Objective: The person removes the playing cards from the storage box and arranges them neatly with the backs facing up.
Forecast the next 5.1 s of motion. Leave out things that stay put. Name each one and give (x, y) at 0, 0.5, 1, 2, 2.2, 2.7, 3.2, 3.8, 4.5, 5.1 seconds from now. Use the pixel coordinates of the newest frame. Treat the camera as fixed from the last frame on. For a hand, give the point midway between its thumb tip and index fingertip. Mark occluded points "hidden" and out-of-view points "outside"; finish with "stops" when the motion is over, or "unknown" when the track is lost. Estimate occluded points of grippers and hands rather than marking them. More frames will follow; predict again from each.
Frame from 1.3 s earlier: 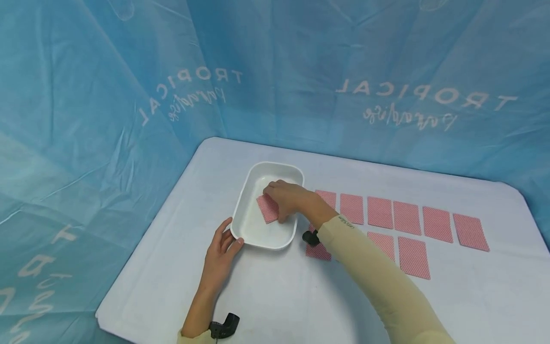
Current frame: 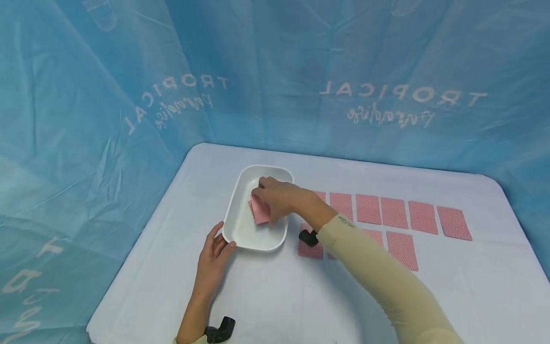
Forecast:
red-backed playing card: (261, 209) (267, 207) (277, 205) (310, 210) (314, 212) (329, 216) (346, 220) (373, 223) (386, 232) (398, 239)
right hand: (263, 210) (269, 208) (279, 207) (309, 211) (312, 213) (326, 216) (343, 222) (370, 227) (384, 237) (396, 244)

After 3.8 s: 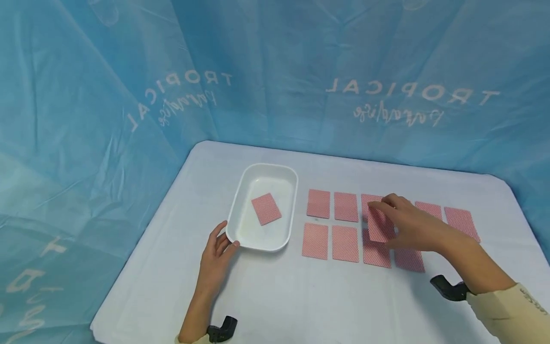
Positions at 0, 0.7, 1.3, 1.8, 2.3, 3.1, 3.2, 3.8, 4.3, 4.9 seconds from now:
red-backed playing card: (381, 225) (394, 233) (407, 241) (422, 245) (435, 250) (440, 255) stops
right hand: (377, 227) (391, 238) (403, 245) (419, 251) (433, 254) (437, 259) (434, 256) (396, 227) (366, 213) (346, 216)

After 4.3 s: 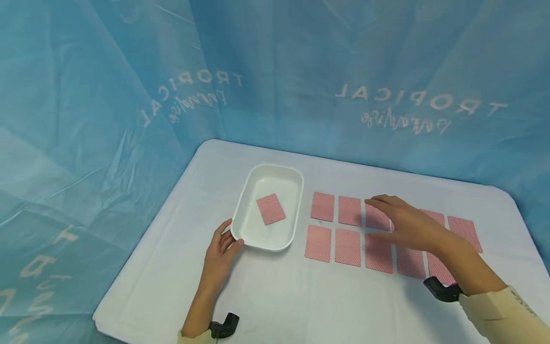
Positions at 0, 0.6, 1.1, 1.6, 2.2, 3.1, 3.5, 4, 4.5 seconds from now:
right hand: (370, 217) (350, 219) (341, 216) (325, 208) (299, 201) (278, 204) (273, 206) (266, 209) (266, 209)

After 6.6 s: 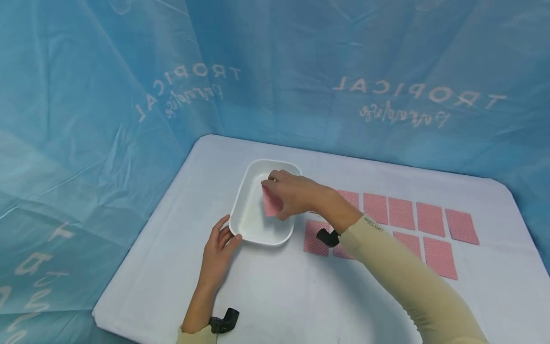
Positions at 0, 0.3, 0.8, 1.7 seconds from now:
red-backed playing card: (272, 200) (285, 196) (304, 195) (340, 203)
right hand: (271, 200) (283, 195) (301, 195) (336, 204)

